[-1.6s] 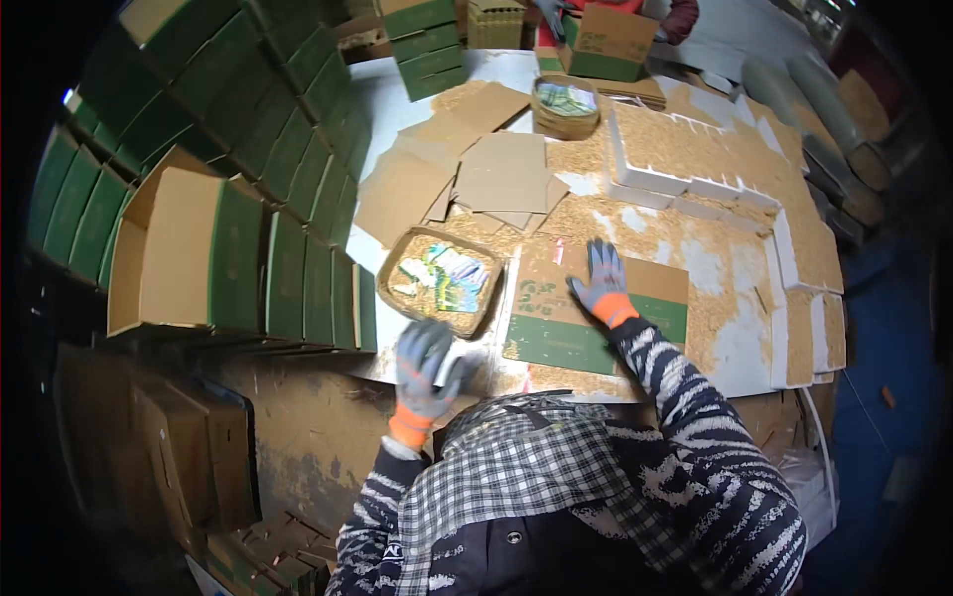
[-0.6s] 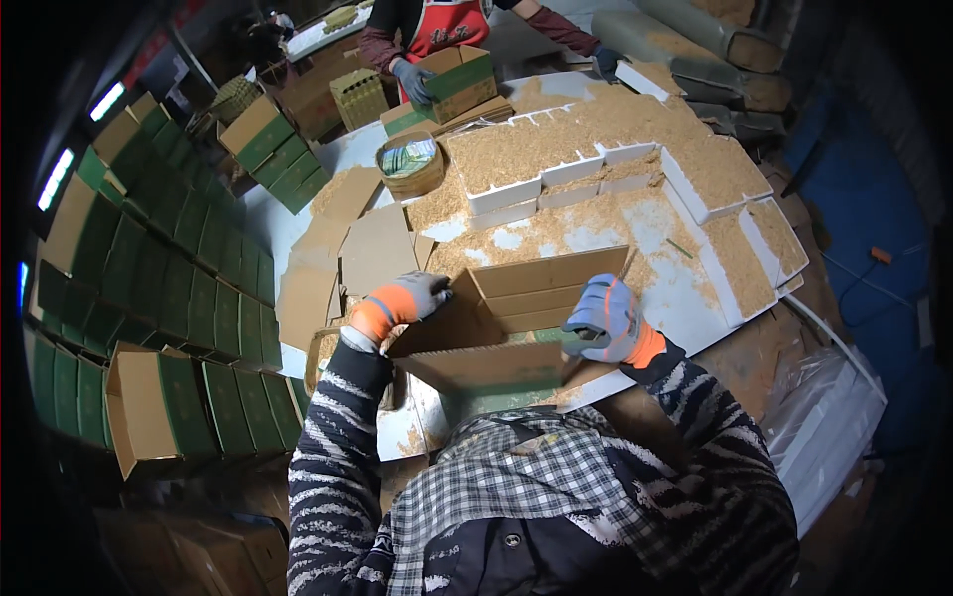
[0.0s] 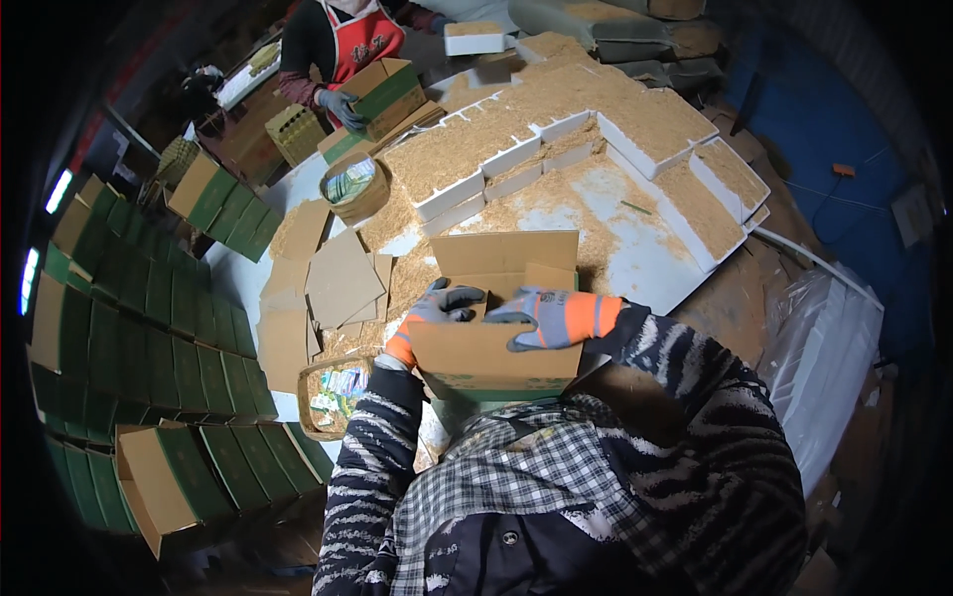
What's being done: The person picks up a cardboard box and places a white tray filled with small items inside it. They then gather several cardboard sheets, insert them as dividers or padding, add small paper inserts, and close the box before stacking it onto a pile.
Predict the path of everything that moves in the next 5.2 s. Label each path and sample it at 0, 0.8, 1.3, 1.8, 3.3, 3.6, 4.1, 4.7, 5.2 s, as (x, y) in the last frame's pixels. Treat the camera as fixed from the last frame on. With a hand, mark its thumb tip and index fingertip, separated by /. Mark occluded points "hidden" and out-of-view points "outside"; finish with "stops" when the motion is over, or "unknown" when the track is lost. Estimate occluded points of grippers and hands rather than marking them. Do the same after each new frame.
green and brown cardboard box: (499, 325) (493, 321) (512, 313) (513, 319) (513, 324) (513, 324) (513, 324) (511, 322) (453, 335)
white foam tray of husks: (697, 209) (697, 209) (694, 221) (641, 212) hidden (503, 326) hidden hidden hidden
flat cardboard sheet: (344, 280) (344, 280) (344, 280) (344, 280) (348, 286) (354, 225) (509, 322) (519, 323) (466, 326)
small printed paper leaflet: hidden hidden hidden hidden hidden (339, 395) (394, 302) (496, 338) (441, 351)
left hand: (465, 310)/(473, 290) (494, 386)/(491, 374) (445, 319)/(435, 294) (446, 306)/(431, 291) (361, 399)/(345, 390) (336, 400)/(335, 396) (394, 327)/(385, 312) (463, 349)/(439, 336) (406, 358)/(389, 350)
right hand: (513, 347)/(482, 310) (645, 263)/(661, 253) (706, 257)/(711, 262) (698, 258)/(696, 236) (375, 294)/(386, 259) (386, 230)/(387, 217) (562, 335)/(556, 337) (557, 303)/(553, 273) (497, 294)/(489, 259)

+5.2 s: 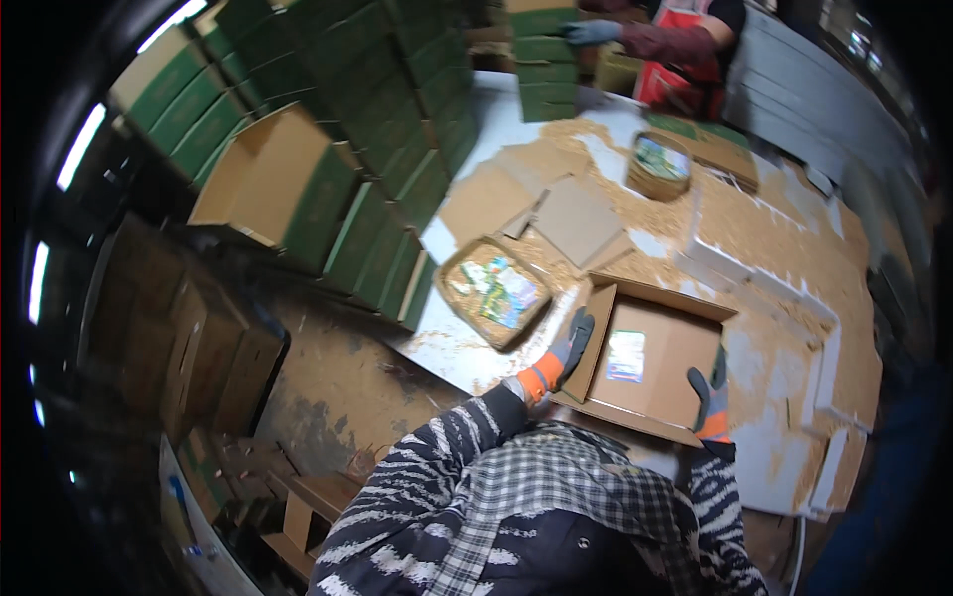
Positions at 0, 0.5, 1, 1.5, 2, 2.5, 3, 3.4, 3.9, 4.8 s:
green and brown cardboard box: (643, 358) (327, 96) (280, 138) stops
green and brown cardboard box: (594, 354) (594, 354) (594, 354) (631, 395) (713, 374) (703, 393) (691, 401) (707, 391) (655, 357) (691, 359)
white foam tray of husks: (844, 380) (844, 380) (844, 380) (844, 380) (844, 380) (844, 380) (844, 380) (844, 380) (844, 380) (816, 367)
flat cardboard sheet: (652, 361) (372, 94) hidden hidden hidden hidden hidden hidden hidden hidden
small printed paper leaflet: (625, 356) (317, 82) hidden hidden hidden hidden hidden hidden hidden hidden
left hand: (599, 329)/(586, 306) (205, 227)/(183, 232) (232, 230)/(234, 220) (602, 364)/(616, 329) (674, 350)/(672, 329) (689, 324)/(670, 311) (663, 383)/(683, 375) (609, 323)/(612, 303) (631, 412)/(654, 396) (650, 323)/(641, 296)
right hand: (698, 372)/(715, 344) (483, 86)/(464, 84) (321, 173)/(342, 145) (605, 423)/(633, 391) (734, 376)/(763, 341) (751, 441)/(751, 445) (669, 463)/(673, 424) (702, 406)/(715, 372) (699, 416)/(698, 411) (820, 434)/(830, 419)

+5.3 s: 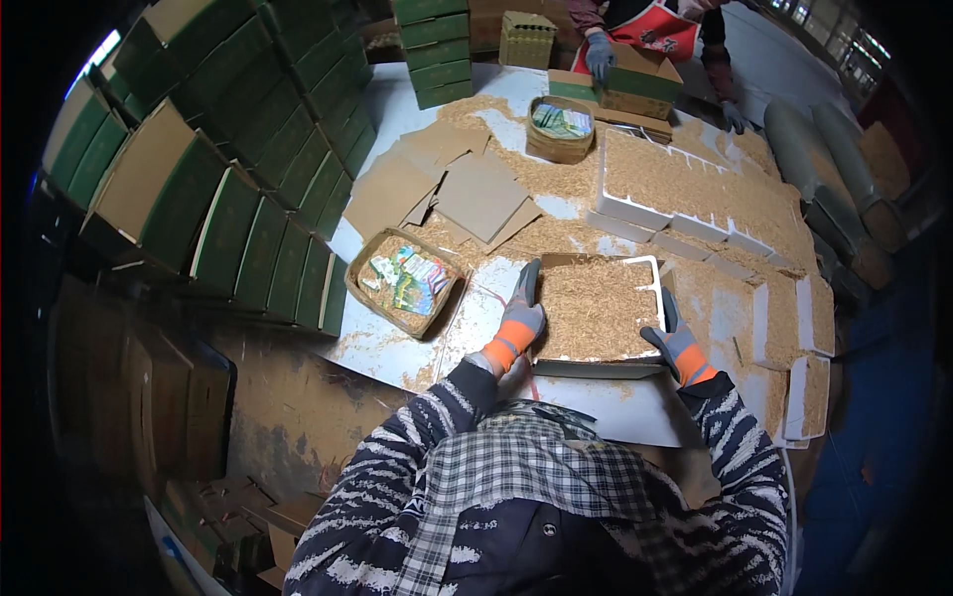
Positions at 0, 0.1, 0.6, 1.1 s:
green and brown cardboard box: (599, 320) (598, 319) (583, 332) (583, 332)
white foam tray of husks: (599, 308) (596, 316) (583, 331) (583, 331)
left hand: (540, 307)/(532, 266) (538, 311)/(531, 269) (526, 297)/(519, 270) (424, 298)/(417, 283)
right hand: (643, 334)/(663, 291) (641, 345)/(654, 311) (534, 216)/(535, 190) (529, 203)/(542, 192)

